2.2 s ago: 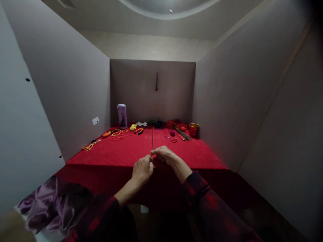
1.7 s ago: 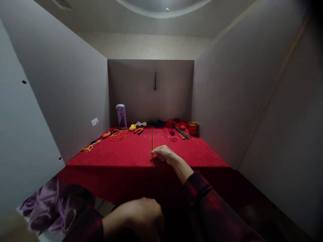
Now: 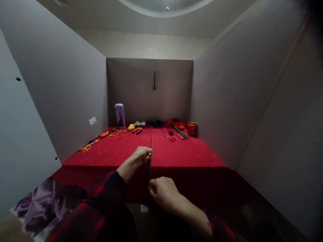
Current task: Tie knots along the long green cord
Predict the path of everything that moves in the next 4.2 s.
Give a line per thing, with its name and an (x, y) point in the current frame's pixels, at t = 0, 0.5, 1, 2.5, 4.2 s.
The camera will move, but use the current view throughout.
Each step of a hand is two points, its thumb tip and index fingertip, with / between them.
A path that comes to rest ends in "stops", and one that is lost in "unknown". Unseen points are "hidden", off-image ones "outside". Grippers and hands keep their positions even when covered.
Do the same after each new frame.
right hand: (152, 187)/(153, 193) (146, 195)/(149, 202) (151, 147)/(149, 152) (151, 146)/(154, 154) (150, 153)/(153, 155)

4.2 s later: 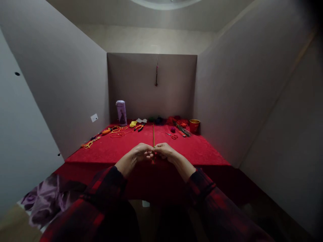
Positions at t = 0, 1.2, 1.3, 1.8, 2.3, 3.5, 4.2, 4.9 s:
left hand: (156, 145)/(154, 150) (155, 150)/(153, 152) (155, 150)/(153, 153) (152, 151)/(152, 154) (157, 163)/(157, 167) unknown

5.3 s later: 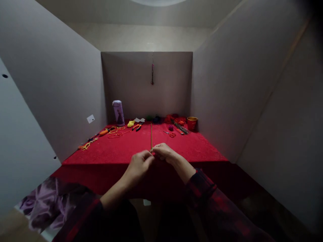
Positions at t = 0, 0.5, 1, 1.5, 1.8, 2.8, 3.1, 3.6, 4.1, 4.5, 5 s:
left hand: (153, 162)/(154, 164) (154, 151)/(152, 154) (154, 149)/(153, 152) (156, 148)/(152, 153) (152, 150)/(151, 154) (155, 167)/(153, 172) (153, 151)/(154, 155) (153, 150)/(152, 153) (155, 148)/(152, 152) (152, 151)/(151, 155) (152, 160)/(154, 162)
right hand: (152, 152)/(156, 152) (150, 151)/(155, 153) (155, 173)/(155, 179) (151, 143)/(151, 152) (150, 148)/(155, 151) (151, 152)/(154, 153) (150, 151)/(153, 153) (157, 161)/(160, 165) (156, 143)/(156, 151) (150, 149)/(153, 156) (151, 152)/(156, 154)

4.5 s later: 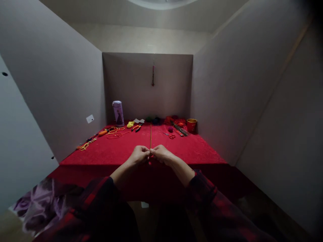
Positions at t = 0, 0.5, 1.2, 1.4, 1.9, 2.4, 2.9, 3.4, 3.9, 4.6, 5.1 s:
left hand: (152, 152)/(151, 156) (152, 162)/(153, 164) (154, 152)/(152, 158) (154, 152)/(151, 156) (156, 150)/(153, 154) (153, 152)/(151, 157) (149, 154)/(149, 157) (157, 174)/(158, 178) (152, 152)/(154, 153) (155, 151)/(154, 155) (155, 150)/(151, 155)
right hand: (149, 150)/(153, 157) (151, 154)/(156, 156) (151, 153)/(155, 156) (153, 153)/(156, 158) (153, 172)/(156, 178) (151, 152)/(153, 158) (151, 154)/(154, 157) (152, 154)/(157, 157) (152, 153)/(155, 156) (153, 169)/(152, 174) (152, 148)/(151, 157)

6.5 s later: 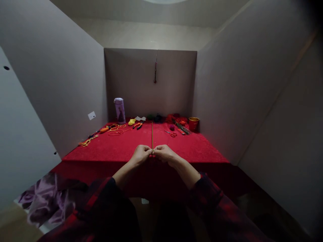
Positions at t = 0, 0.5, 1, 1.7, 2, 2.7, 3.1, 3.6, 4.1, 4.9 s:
left hand: (155, 150)/(152, 156) (155, 149)/(154, 154) (155, 149)/(152, 153) (148, 159)/(150, 161) (157, 181)/(152, 186) (152, 153)/(150, 157) (156, 150)/(153, 155) (156, 150)/(153, 155) (153, 152)/(151, 156) (159, 190)/(156, 195)
right hand: (152, 152)/(155, 155) (155, 173)/(155, 179) (153, 145)/(152, 154) (149, 154)/(154, 156) (151, 156)/(153, 157) (152, 155)/(155, 157) (153, 172)/(155, 180) (157, 148)/(155, 155) (151, 150)/(155, 155) (151, 155)/(155, 155)

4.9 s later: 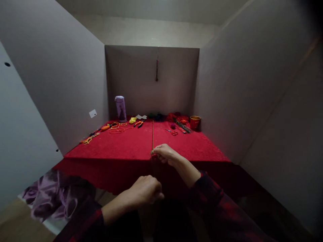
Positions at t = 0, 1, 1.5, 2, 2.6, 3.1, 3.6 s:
left hand: (160, 188)/(157, 192) (156, 151)/(154, 154) (156, 149)/(153, 153) (155, 151)/(151, 156) (157, 170)/(158, 173) (151, 150)/(154, 150) (157, 151)/(154, 155)
right hand: (152, 153)/(156, 153) (155, 160)/(157, 166) (158, 144)/(157, 152) (153, 149)/(157, 154) (152, 153)/(157, 156) (153, 153)/(157, 155) (158, 157)/(160, 163)

